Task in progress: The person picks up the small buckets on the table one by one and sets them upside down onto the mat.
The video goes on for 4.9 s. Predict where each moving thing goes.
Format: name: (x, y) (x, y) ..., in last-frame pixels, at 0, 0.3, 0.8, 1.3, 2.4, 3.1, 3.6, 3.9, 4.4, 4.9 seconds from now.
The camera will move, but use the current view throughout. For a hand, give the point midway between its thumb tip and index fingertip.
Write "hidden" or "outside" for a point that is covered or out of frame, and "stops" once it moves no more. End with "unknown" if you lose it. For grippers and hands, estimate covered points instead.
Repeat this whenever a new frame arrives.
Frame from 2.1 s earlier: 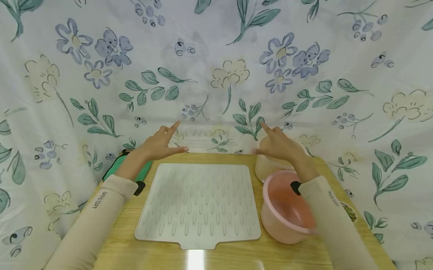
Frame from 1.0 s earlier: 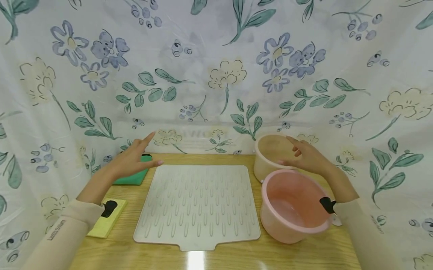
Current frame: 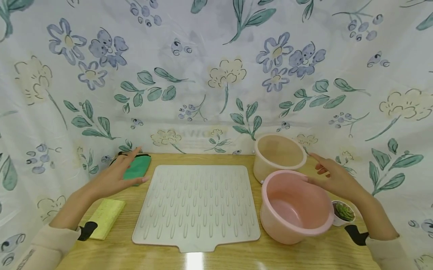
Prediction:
left hand: (137, 163) (136, 169) (134, 179) (137, 189) (140, 209) (142, 216) (141, 219) stops
right hand: (303, 165) (309, 169) (316, 177) (319, 187) (326, 202) (326, 207) stops

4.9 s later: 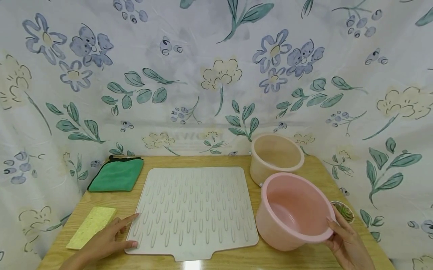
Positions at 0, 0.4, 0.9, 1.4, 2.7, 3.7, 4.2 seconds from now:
pink plastic bucket: (294, 211) (294, 211) (291, 213) (284, 211) (249, 200) (231, 198) (223, 198)
right hand: (326, 212) (327, 214) (325, 218) (318, 216) (280, 205) (264, 204) (257, 205)

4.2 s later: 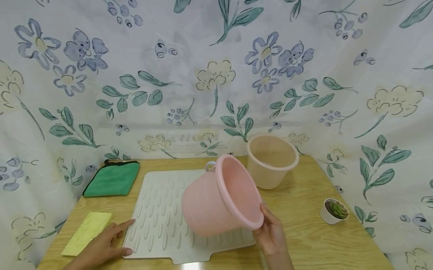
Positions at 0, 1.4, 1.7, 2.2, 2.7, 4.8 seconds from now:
pink plastic bucket: (222, 197) (216, 195) (216, 194) (215, 195) (214, 195) (203, 203)
left hand: (128, 236) (131, 215) (140, 203) (151, 196) (160, 193) unknown
right hand: (255, 201) (249, 204) (249, 204) (249, 204) (248, 204) (237, 209)

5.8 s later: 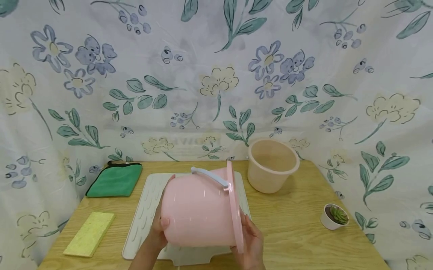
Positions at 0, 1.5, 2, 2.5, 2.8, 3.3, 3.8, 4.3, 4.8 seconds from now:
pink plastic bucket: (202, 209) (168, 198) (153, 198) (147, 201) (146, 206) (151, 205) (155, 203) (157, 200) (157, 199)
left hand: (167, 192) (150, 206) (141, 205) (138, 211) (140, 214) (147, 209) (155, 199) (162, 189) (164, 183)
right hand: (236, 210) (265, 193) (279, 186) (292, 178) (294, 178) (296, 176) (296, 174) stops

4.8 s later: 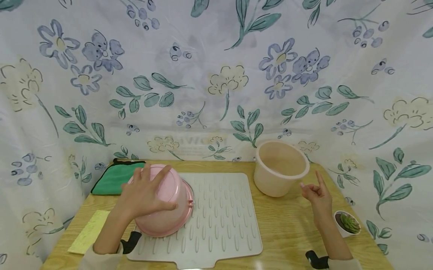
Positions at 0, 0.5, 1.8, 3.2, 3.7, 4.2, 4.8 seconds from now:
right hand: (306, 177) (307, 175) (304, 170) (301, 167) (301, 168) (307, 173) (309, 180)

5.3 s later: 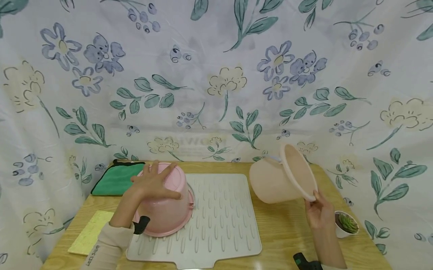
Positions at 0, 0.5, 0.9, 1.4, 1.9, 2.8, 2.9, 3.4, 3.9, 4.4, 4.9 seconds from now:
beige plastic bucket: (283, 175) (282, 180) (280, 184) (279, 188) (279, 192) (275, 197) (274, 198) (271, 202) (268, 204) (262, 206) (252, 212)
left hand: (174, 178) (174, 178) (174, 178) (174, 177) (174, 177) (174, 176) (174, 175) (193, 187) (207, 200) (212, 200) (213, 205)
right hand: (310, 187) (310, 196) (307, 201) (306, 209) (303, 217) (295, 226) (294, 227) (292, 228) (286, 232) (279, 236) (267, 238)

